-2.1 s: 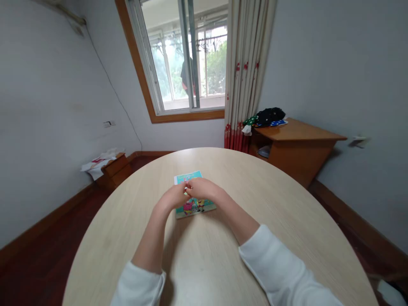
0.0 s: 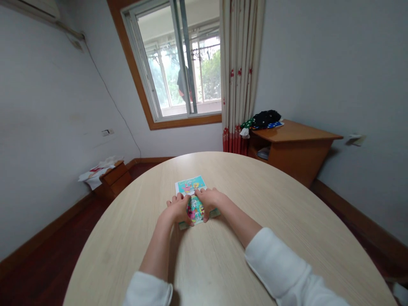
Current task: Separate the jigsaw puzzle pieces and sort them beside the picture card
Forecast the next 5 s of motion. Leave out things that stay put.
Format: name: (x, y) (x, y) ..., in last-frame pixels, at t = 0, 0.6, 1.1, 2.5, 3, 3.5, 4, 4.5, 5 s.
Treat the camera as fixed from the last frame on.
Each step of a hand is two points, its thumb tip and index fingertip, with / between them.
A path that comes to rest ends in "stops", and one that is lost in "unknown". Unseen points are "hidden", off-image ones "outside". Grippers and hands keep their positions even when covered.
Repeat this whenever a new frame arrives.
left hand: (188, 227)/(190, 199) (193, 229)/(191, 198) (195, 229)/(194, 198) (194, 224)/(192, 199) (189, 209)/(192, 206) (191, 203)/(195, 201) (187, 195)/(189, 193) stops
right hand: (206, 224)/(194, 194) (208, 218)/(193, 193) (206, 214)/(197, 199) (199, 201)/(200, 200) (199, 200)/(200, 200) (200, 210)/(198, 204) (199, 204)/(198, 202) (193, 198)/(195, 198) (194, 195)/(193, 194)

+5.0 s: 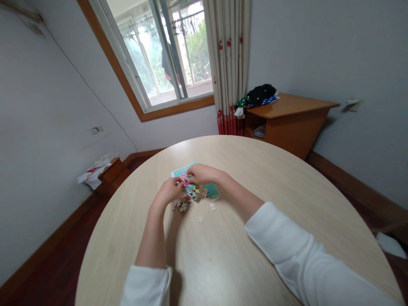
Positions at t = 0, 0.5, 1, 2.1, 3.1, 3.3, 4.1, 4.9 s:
colorful cartoon jigsaw puzzle: (193, 190) (191, 190) (190, 184) (190, 179) (188, 177) (188, 177) (192, 182) (191, 181)
left hand: (182, 184)/(185, 187) (182, 187)/(187, 191) (184, 179)/(187, 184) (190, 182)/(187, 182) (188, 179)/(185, 184) (189, 178)/(183, 186) (188, 185)/(191, 183) (190, 182)/(187, 188)
right hand: (189, 182)/(189, 181) (187, 180)/(189, 181) (186, 175)/(185, 171) (188, 167)/(186, 172) (189, 178)/(186, 173) (189, 177)/(188, 175) (191, 177)/(193, 178) (190, 178)/(194, 179)

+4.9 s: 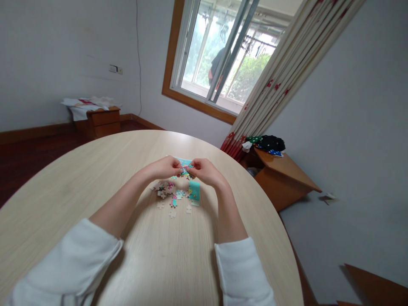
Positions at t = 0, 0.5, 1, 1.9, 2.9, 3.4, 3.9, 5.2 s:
left hand: (183, 173)/(177, 176) (182, 172)/(175, 177) (177, 178)/(172, 179) (184, 178)/(179, 180) (181, 175)/(181, 178) stops

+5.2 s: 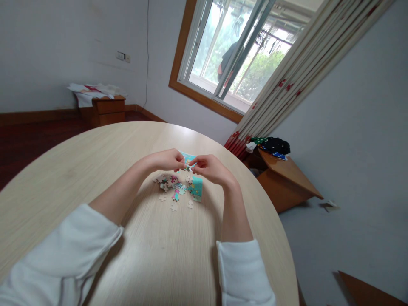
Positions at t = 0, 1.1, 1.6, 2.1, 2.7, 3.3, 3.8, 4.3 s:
colorful cartoon jigsaw puzzle: (189, 170) (184, 183) (187, 184) (188, 179) (190, 172) (190, 170) (191, 170) (189, 178)
left hand: (185, 168)/(179, 170) (174, 169)/(170, 172) (174, 169)/(170, 173) (192, 175)/(185, 177) (192, 172)/(185, 175) (190, 171)/(185, 175) (189, 170)/(183, 170) (195, 171)/(185, 171)
right hand: (192, 170)/(187, 169) (195, 195)/(198, 179) (200, 188)/(198, 179) (195, 175)/(198, 177) (195, 168)/(196, 174) (195, 166)/(194, 169) (196, 171)/(194, 170) (194, 172)/(193, 180)

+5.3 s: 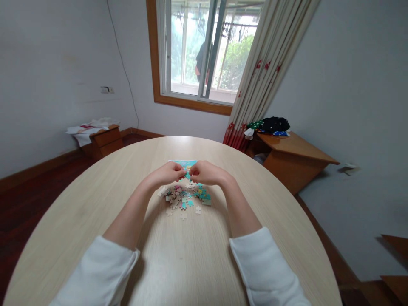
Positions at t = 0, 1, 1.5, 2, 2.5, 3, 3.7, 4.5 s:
colorful cartoon jigsaw puzzle: (187, 182) (187, 180) (187, 183) (188, 183) (186, 181) (187, 181) (185, 184) (186, 195)
left hand: (189, 173)/(181, 180) (186, 175)/(183, 176) (188, 174)/(181, 181) (189, 176)/(180, 181) (187, 173)/(180, 180) (189, 174)/(179, 179) (186, 176)/(178, 181) (185, 185)/(175, 187)
right hand: (195, 179)/(192, 184) (192, 176)/(194, 180) (190, 173)/(190, 175) (189, 173)/(186, 171) (190, 171)/(185, 171) (192, 171)/(186, 171) (191, 176)/(188, 176) (201, 186)/(194, 184)

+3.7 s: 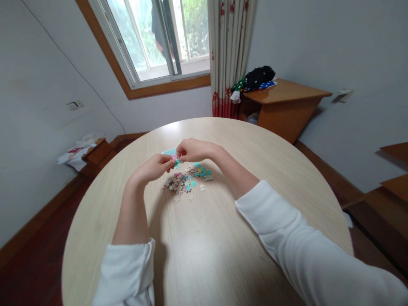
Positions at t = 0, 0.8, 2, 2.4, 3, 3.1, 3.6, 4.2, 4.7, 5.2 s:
colorful cartoon jigsaw puzzle: (179, 170) (184, 179) (184, 179) (184, 179) (184, 179) (184, 179) (184, 179) (177, 163) (171, 155) (167, 152)
left hand: (177, 162)/(171, 170) (179, 171)/(171, 177) (177, 170)/(168, 177) (176, 170)/(168, 177) (175, 170)/(168, 177) (175, 170)/(168, 177) (174, 170)/(167, 176) (178, 161)/(176, 167) (178, 154)/(172, 161) (169, 140)/(164, 151)
right hand: (183, 160)/(180, 162) (196, 166)/(190, 167) (203, 177)/(201, 174) (202, 176)/(202, 174) unknown

